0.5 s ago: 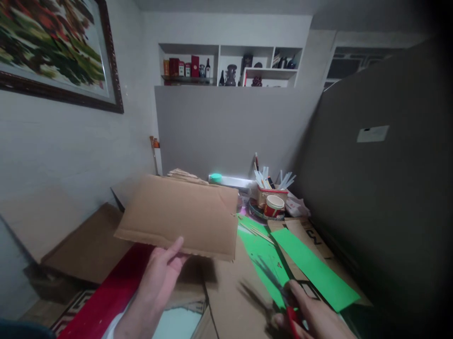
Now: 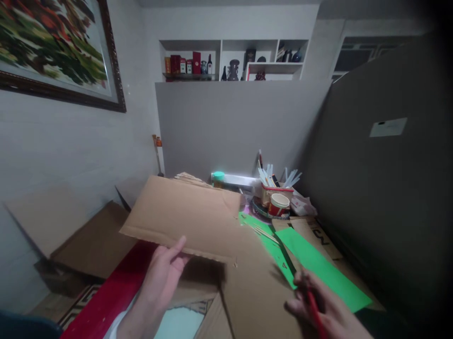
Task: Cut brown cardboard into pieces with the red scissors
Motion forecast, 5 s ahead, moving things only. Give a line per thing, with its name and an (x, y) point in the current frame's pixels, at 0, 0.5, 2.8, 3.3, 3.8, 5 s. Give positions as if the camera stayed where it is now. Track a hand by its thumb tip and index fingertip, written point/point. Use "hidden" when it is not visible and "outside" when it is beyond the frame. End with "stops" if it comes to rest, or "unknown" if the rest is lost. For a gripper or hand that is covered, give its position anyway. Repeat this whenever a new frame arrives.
red-handled scissors: (303, 284) (330, 251) hidden hidden (322, 256) (325, 264)
larger brown cardboard sheet: (185, 217) (196, 224) hidden hidden hidden (224, 199)
smaller brown cardboard sheet: (258, 282) (257, 245) (244, 241) (253, 240) (248, 247) (226, 241)
left hand: (186, 237)/(185, 231) (214, 253)/(212, 241) (179, 234)/(169, 216) (183, 239)/(180, 219) (193, 239)/(189, 232) (213, 263)/(199, 246)
right hand: (289, 297)/(293, 288) (297, 254)/(309, 243) unknown

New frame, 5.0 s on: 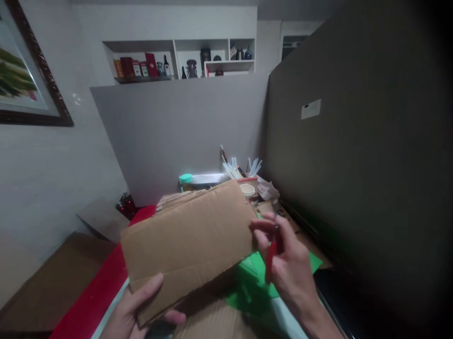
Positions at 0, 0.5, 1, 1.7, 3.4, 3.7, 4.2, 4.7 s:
red-handled scissors: (273, 245) (261, 251) (273, 248) (266, 246) (238, 265) (229, 270) (221, 284) (220, 280)
larger brown cardboard sheet: (177, 204) (182, 197) (180, 198) hidden (186, 210) (185, 208) (197, 210) (203, 211)
smaller brown cardboard sheet: (190, 247) (183, 247) (183, 250) (186, 244) (109, 248) (106, 248) (118, 249) (124, 254)
right hand: (260, 231)/(261, 219) (250, 239)/(250, 223) (245, 249)/(243, 231) (235, 249)/(240, 235) (222, 257)/(216, 255) (213, 280)/(215, 265) (203, 301)/(203, 282) (204, 296)/(207, 286)

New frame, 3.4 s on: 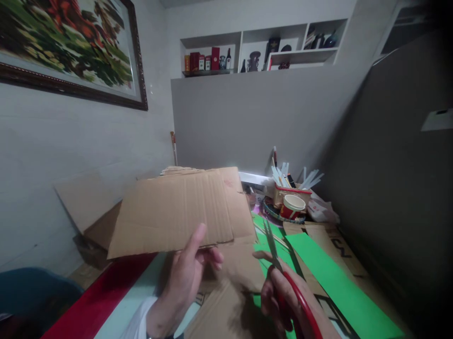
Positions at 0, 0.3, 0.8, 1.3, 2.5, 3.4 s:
red-handled scissors: (282, 278) (272, 278) (263, 288) (260, 282) (263, 288) (265, 292)
larger brown cardboard sheet: (237, 202) (237, 201) (248, 206) (253, 209) (254, 212) (247, 225)
smaller brown cardboard sheet: (173, 213) (172, 212) (179, 216) (182, 222) (183, 227) (176, 227)
left hand: (206, 224)/(213, 247) (207, 224)/(215, 247) (216, 231)/(224, 256) (220, 236)/(221, 238) (226, 238)/(226, 236) (228, 251)/(224, 248)
right hand: (268, 262)/(254, 256) (256, 280)/(253, 265) (246, 294)/(240, 275) (243, 289)/(243, 281) (247, 274)/(247, 294) (248, 274)/(242, 293)

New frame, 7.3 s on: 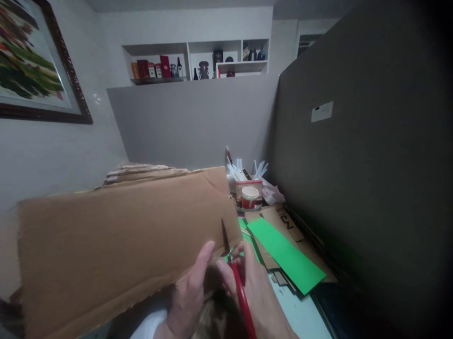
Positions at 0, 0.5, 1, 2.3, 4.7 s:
red-handled scissors: (234, 270) (229, 273) (230, 274) (230, 273) (288, 260)
larger brown cardboard sheet: hidden (144, 235) (156, 233) (171, 235) (183, 218)
right hand: (219, 257)/(229, 254) (216, 270)/(225, 254) (212, 265)/(226, 266) (214, 259)/(220, 281) (253, 251)/(253, 246)

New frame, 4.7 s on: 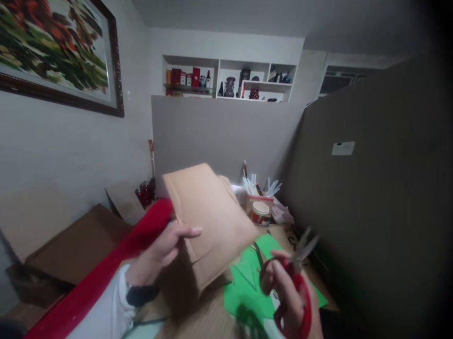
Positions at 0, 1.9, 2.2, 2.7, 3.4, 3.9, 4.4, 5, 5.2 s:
red-handled scissors: (299, 275) (227, 301) (225, 293) (225, 297) (224, 295) (218, 299) (220, 303) (220, 308) (222, 311)
larger brown cardboard sheet: (209, 218) (207, 211) (220, 222) (223, 221) (224, 221) (222, 223) (225, 226) (234, 226) (233, 229)
left hand: (203, 230)/(203, 220) (183, 231)/(182, 228) (195, 240)/(194, 233) (194, 239)/(194, 231) (194, 241)/(193, 232) (191, 241)/(188, 230) (194, 248)/(193, 243) (195, 250)/(196, 240) (197, 253)/(199, 243)
right hand: (268, 260)/(266, 257) (210, 312)/(213, 306) (210, 296)/(207, 290) (209, 304)/(209, 298) (206, 298)/(208, 303) (203, 296)/(216, 310) (201, 300)/(215, 313) (201, 299)/(217, 314) (199, 307)/(210, 311)

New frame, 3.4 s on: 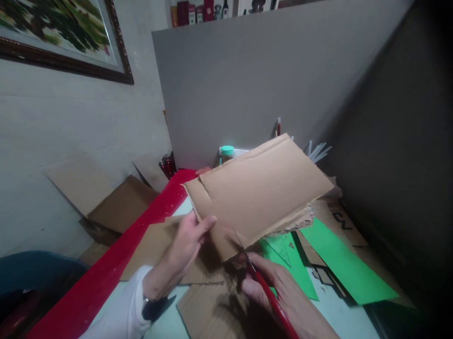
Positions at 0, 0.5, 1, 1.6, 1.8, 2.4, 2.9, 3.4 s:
red-handled scissors: (258, 277) (248, 274) (251, 280) (251, 284) (254, 288) (252, 288) (250, 273) (256, 283)
larger brown cardboard sheet: (255, 192) (252, 194) (255, 198) (267, 198) (266, 201) (270, 204) (255, 202) (268, 209)
left hand: (218, 214)/(216, 203) (214, 213)/(210, 201) (217, 222)/(216, 215) (219, 224)/(219, 212) (222, 227)/(223, 215) (223, 228)/(222, 218) (219, 221)/(218, 219) (227, 233)/(227, 228)
right hand: (237, 280)/(237, 279) (230, 269)/(245, 284) (229, 275)/(244, 286) (229, 273)/(247, 288) (227, 281)/(238, 283) (231, 273)/(243, 286) (231, 276)/(247, 291) (232, 273)/(232, 283)

